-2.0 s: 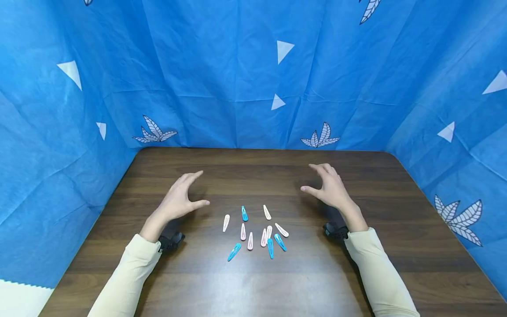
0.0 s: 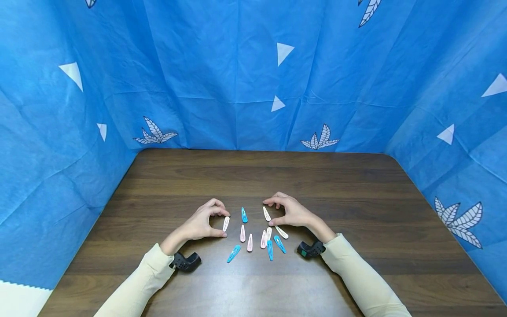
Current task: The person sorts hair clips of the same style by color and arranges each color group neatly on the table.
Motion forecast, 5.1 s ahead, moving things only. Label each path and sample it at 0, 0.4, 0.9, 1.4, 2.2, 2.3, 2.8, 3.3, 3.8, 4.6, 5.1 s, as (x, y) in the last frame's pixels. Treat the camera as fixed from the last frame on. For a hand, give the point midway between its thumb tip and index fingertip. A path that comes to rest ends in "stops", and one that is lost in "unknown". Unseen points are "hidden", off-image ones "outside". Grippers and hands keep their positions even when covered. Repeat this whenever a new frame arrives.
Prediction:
white hair clip: (226, 225) (227, 223) (227, 223) (230, 214) (247, 172) (247, 171) (249, 172) stops
white hair clip: (267, 214) (267, 214) (267, 214) (270, 207) (260, 173) (259, 172) (257, 173) (256, 176) stops
left hand: (227, 229) (227, 228) (228, 228) (231, 217) (248, 174) stops
right hand: (265, 215) (264, 216) (264, 216) (268, 209) (259, 173) (258, 173) (255, 173) (254, 177) (253, 178) (255, 178) (267, 190)

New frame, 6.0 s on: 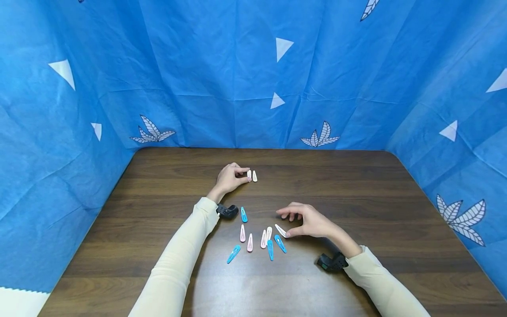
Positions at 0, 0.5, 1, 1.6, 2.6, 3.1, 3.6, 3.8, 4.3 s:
white hair clip: (281, 231) (281, 231) (281, 231) (281, 231) (274, 184) (265, 170) (262, 170) (261, 172) (260, 175)
right hand: (280, 226) (278, 232) (278, 234) (278, 235) (272, 185) (264, 172) (260, 172) (259, 173) (258, 176)

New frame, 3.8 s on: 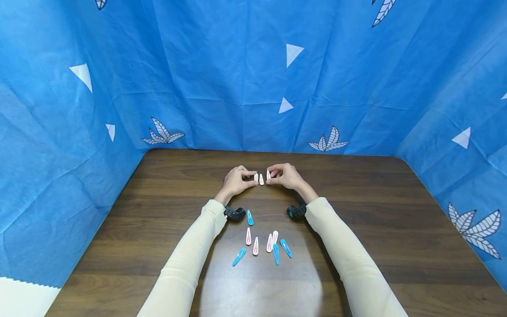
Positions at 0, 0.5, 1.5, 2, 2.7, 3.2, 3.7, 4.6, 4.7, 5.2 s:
white hair clip: (275, 236) (275, 236) (275, 236) (275, 236) (275, 236) (276, 238) (275, 237) (275, 227) (276, 225) (283, 195)
right hand: (266, 176) (265, 179) (270, 179) (276, 198) (275, 232) (276, 235) (276, 235) (278, 222) (279, 219) (285, 189)

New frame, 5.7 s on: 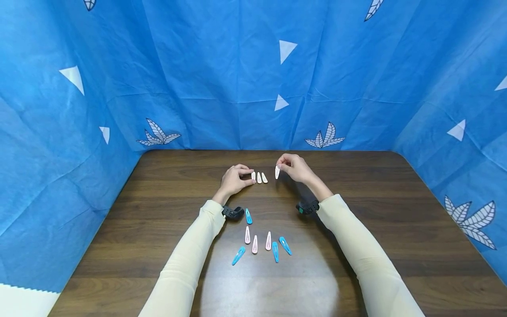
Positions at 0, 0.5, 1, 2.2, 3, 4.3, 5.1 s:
left hand: (254, 176) (254, 177) (254, 176) (254, 176) (254, 176) (246, 190) (250, 219)
right hand: (278, 166) (274, 161) (272, 167) (271, 170) (271, 169) (283, 198) (284, 245)

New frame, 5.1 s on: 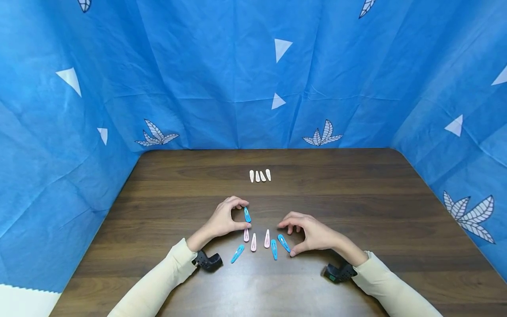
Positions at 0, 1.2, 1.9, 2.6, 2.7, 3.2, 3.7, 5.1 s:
blue hair clip: (247, 215) (247, 215) (247, 212) (247, 197) (249, 195) stops
blue hair clip: (284, 242) (283, 242) (283, 230) (270, 196) (267, 194) (259, 189) stops
left hand: (249, 217) (248, 217) (247, 212) (246, 196) (248, 195) (251, 191) stops
right hand: (283, 242) (282, 247) (281, 234) (269, 199) (266, 196) (258, 191) stops

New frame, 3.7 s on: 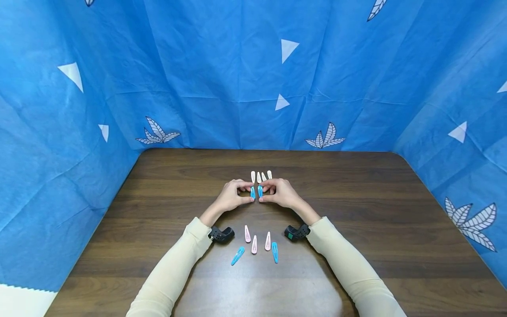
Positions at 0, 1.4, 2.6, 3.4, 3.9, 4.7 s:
blue hair clip: (275, 252) (275, 252) (275, 252) (275, 253) (275, 252) (276, 215)
right hand: (259, 193) (258, 195) (276, 248) (273, 257) (273, 257) (274, 218)

